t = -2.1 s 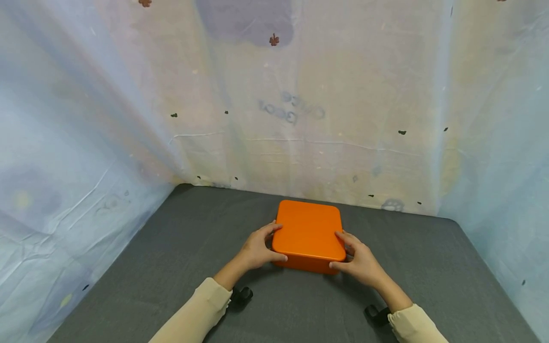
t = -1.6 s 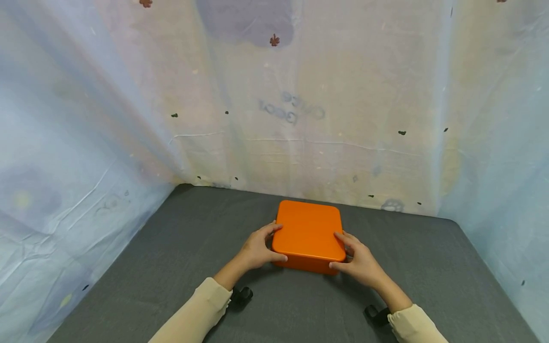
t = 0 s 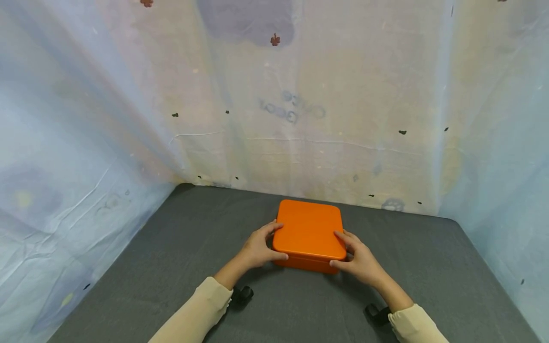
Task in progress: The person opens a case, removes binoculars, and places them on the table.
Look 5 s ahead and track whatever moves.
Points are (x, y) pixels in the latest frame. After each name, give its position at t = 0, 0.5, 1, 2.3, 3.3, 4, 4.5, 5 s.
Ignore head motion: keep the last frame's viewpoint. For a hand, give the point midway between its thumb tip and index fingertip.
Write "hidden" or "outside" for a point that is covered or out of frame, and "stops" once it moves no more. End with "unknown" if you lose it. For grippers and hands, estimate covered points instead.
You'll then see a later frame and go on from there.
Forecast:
orange square lid: (310, 230) (310, 229) (310, 229) (311, 229) (311, 224) (310, 219) (306, 217) (302, 216)
left hand: (282, 240) (282, 241) (282, 240) (283, 239) (282, 235) (280, 232) (276, 231) (269, 229)
right hand: (330, 247) (330, 247) (331, 247) (330, 247) (332, 243) (332, 240) (329, 237) (324, 236)

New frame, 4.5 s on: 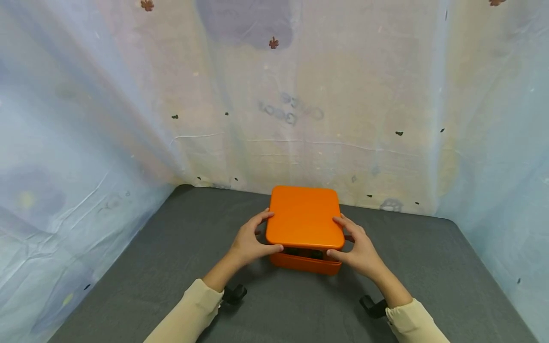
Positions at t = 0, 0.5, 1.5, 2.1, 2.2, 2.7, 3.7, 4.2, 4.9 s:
orange square lid: (305, 217) (301, 216) (280, 212) (266, 213) (262, 215) (249, 216) (227, 228) (224, 235) (221, 241)
left hand: (275, 231) (269, 229) (248, 228) (234, 231) (230, 231) (216, 233) (195, 243) (193, 249) (192, 253)
right hand: (327, 237) (323, 235) (303, 231) (289, 231) (286, 231) (271, 232) (249, 241) (244, 248) (240, 255)

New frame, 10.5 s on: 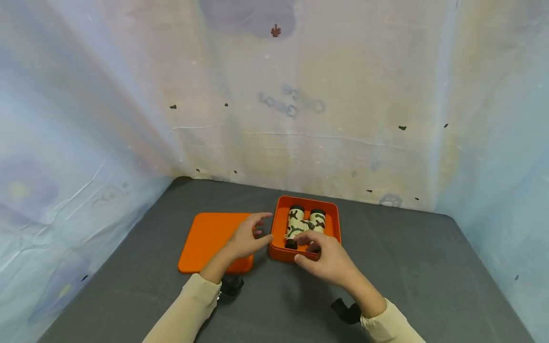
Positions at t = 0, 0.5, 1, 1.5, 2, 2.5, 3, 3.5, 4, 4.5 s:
right hand: (290, 250) (299, 243) (304, 235) (307, 231) (308, 231) (306, 229) (303, 229) stops

